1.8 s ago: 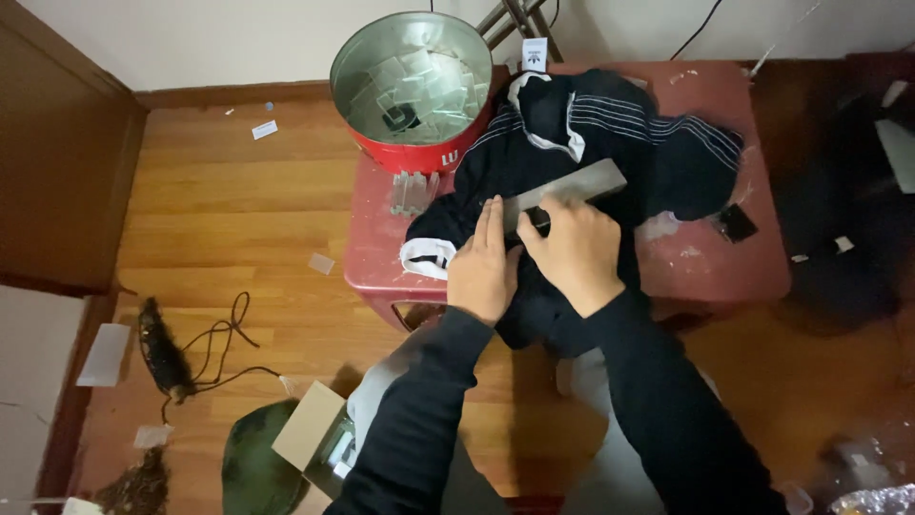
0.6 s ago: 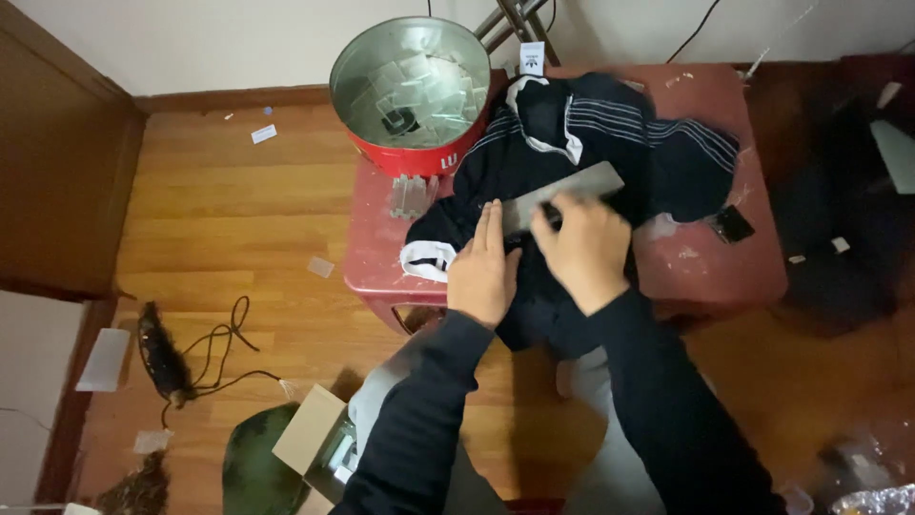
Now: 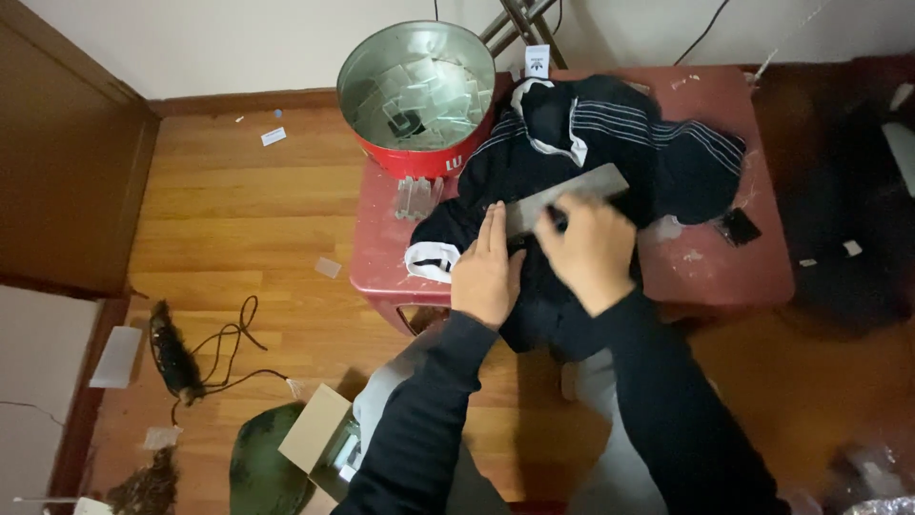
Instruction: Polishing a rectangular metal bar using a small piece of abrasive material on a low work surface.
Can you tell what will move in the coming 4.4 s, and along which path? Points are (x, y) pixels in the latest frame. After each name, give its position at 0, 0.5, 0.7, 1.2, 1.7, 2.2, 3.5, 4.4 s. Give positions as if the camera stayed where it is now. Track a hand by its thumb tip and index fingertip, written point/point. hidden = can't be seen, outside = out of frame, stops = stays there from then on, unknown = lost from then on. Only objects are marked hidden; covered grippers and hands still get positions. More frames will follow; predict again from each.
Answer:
small dark square glass piece: (558, 217) (564, 202) (546, 224) (560, 206) (628, 192) (568, 230) (533, 252) (550, 239)
left hand: (520, 254)/(499, 202) (518, 257)/(496, 204) (519, 257)/(498, 203) (518, 255)/(496, 202) (519, 252)/(489, 207) (517, 237)/(523, 219) (527, 239)/(523, 223) (530, 242)/(524, 212)
right hand: (539, 214)/(558, 211) (545, 202)/(565, 198) (527, 223)/(548, 218) (544, 201)/(562, 201) (656, 181)/(625, 194) (596, 211)/(562, 245) (543, 236)/(529, 235) (564, 219)/(550, 223)

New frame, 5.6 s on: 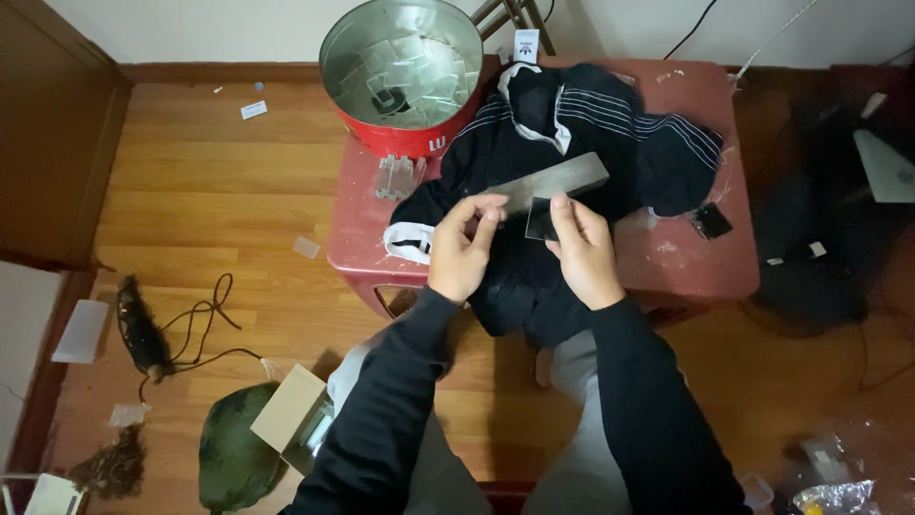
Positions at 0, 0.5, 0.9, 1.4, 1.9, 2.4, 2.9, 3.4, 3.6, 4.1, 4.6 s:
small dark square glass piece: (543, 219) (551, 214) (552, 213) (554, 212) (556, 211) (557, 211) (557, 210) (558, 210) (561, 208) (539, 212) (526, 219)
left hand: (498, 211)/(508, 201) (519, 231)/(506, 216) (499, 255)/(501, 230) (503, 267)/(521, 232) (507, 262)/(518, 243) (506, 256)/(522, 237) (509, 254)/(525, 237) (503, 241)/(513, 224) (499, 238)/(508, 213) (510, 233)/(511, 219) (511, 237)/(506, 224)
right hand: (560, 201)/(541, 206) (564, 198)/(549, 196) (570, 196)/(558, 192) (571, 195)/(556, 196) (572, 193)/(560, 191) (571, 192)/(556, 196) (573, 194)/(558, 194) (574, 192)/(560, 190) (578, 192)/(564, 189) (545, 205)/(533, 231) (523, 226)/(519, 242)

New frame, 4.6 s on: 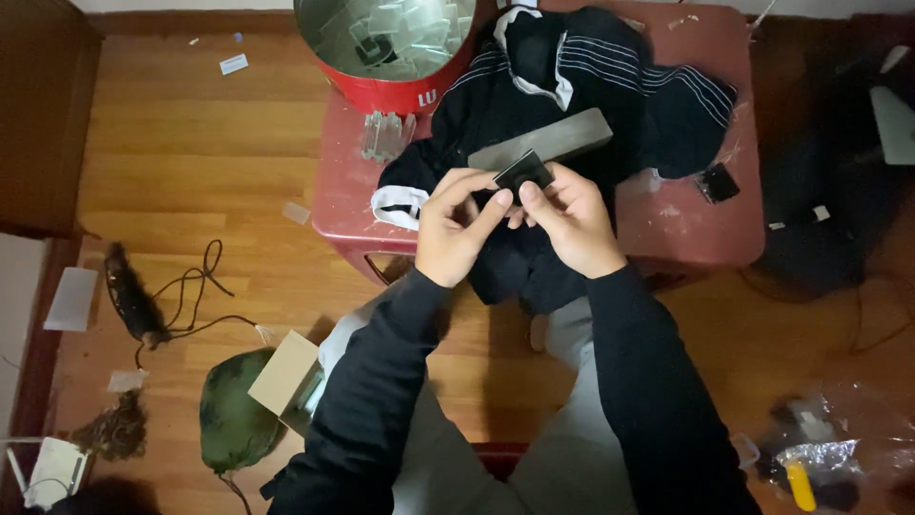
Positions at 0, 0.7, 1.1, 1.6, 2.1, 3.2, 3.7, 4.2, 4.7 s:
small dark square glass piece: (523, 176) (518, 189) (511, 207) (512, 206) (518, 200) (530, 191) (535, 164) (518, 182) (483, 175)
left hand: (506, 196)/(501, 181) (495, 189)/(494, 185) (496, 187)/(494, 189) (495, 183)/(495, 187) (498, 189)/(504, 185) (509, 206)/(508, 182) (505, 197)/(504, 174) (498, 194)/(493, 179) (465, 177)/(464, 166)
right hand: (519, 184)/(515, 202) (510, 195)/(507, 212) (501, 213)/(505, 233) (507, 211)/(508, 233) (514, 198)/(516, 222) (532, 182)/(528, 212) (529, 173)/(523, 179) (503, 197)/(508, 181) (501, 190)/(511, 166)

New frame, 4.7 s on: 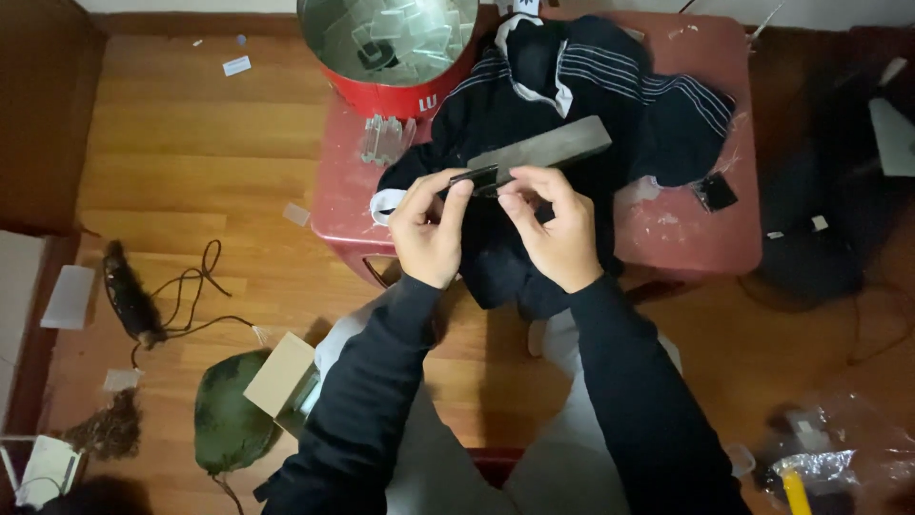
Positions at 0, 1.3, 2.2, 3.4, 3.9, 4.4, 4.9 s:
left hand: (465, 181)/(465, 171) (485, 190)/(485, 180) (465, 184)/(477, 167) (474, 188)/(487, 178) (459, 181)/(473, 175) (469, 184)/(483, 180) (461, 179)/(474, 173)
right hand: (501, 195)/(510, 171) (501, 209)/(487, 176) (490, 219)/(473, 176) (491, 220)/(480, 177) (496, 219)/(485, 184) (493, 218)/(480, 181) (506, 198)/(493, 167)

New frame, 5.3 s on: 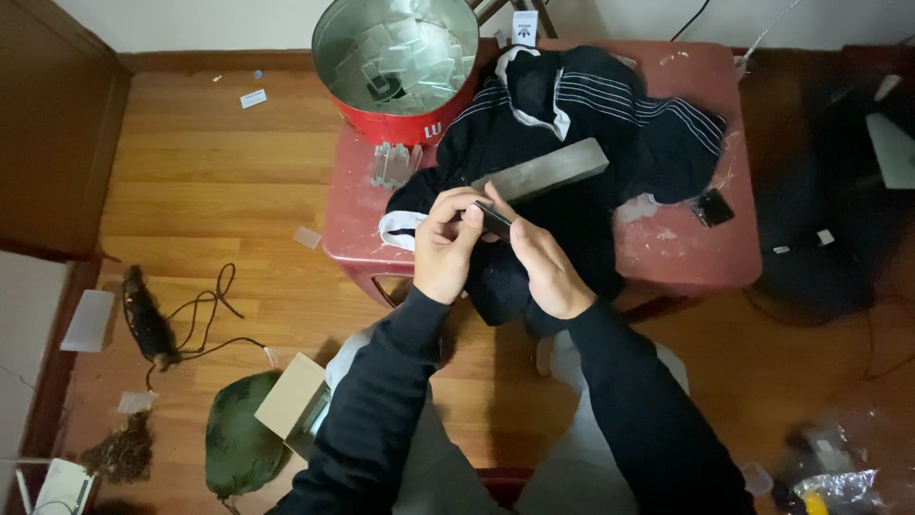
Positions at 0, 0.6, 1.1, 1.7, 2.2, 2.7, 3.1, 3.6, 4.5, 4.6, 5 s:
small dark square glass piece: (493, 219) (503, 216) (561, 183) (571, 177) (543, 194) (548, 177) (534, 194) (537, 187) (534, 192) (545, 180) (559, 171)
left hand: (474, 205)/(486, 203) (487, 206)/(488, 191) (497, 207)/(491, 203) (508, 206)/(493, 181) (506, 208)/(492, 186) (505, 207)/(491, 182) (503, 207)/(491, 181) (500, 209)/(490, 179) stops
right hand: (514, 220)/(485, 185) (495, 235)/(493, 186) (535, 180)/(566, 163) (553, 177)/(578, 157) (521, 194)/(541, 176) (532, 174)/(552, 162) (516, 189)/(539, 179) (518, 187)/(541, 183) (516, 186)/(538, 187) (525, 179)/(546, 179) (543, 167)/(567, 161)

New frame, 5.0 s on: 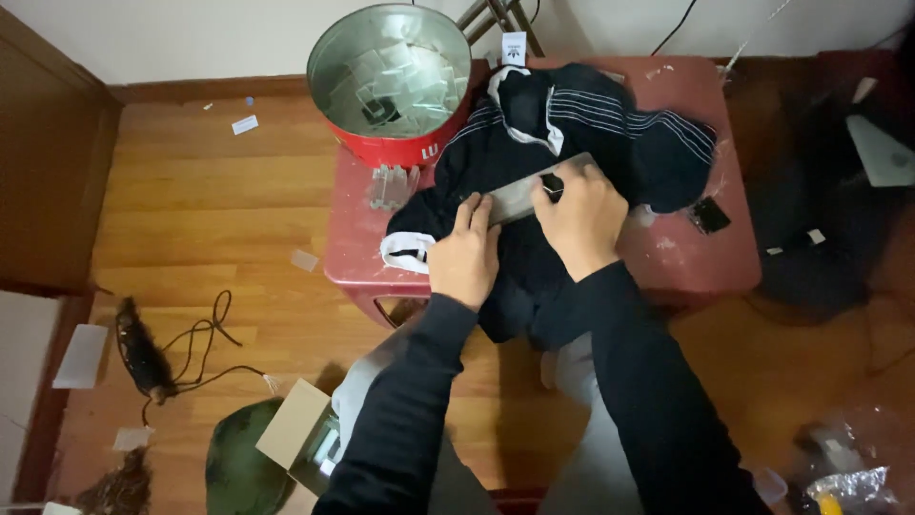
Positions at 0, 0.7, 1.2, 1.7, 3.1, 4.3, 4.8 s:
small dark square glass piece: (552, 186) (529, 207) (549, 184) (540, 201) (520, 214) (533, 209) (536, 202)
right hand: (536, 182)/(559, 176) (513, 203)/(533, 200) (534, 178)/(558, 179) (520, 196)/(544, 194) (505, 212)/(529, 210) (513, 205)/(535, 199) (516, 199)/(537, 194)

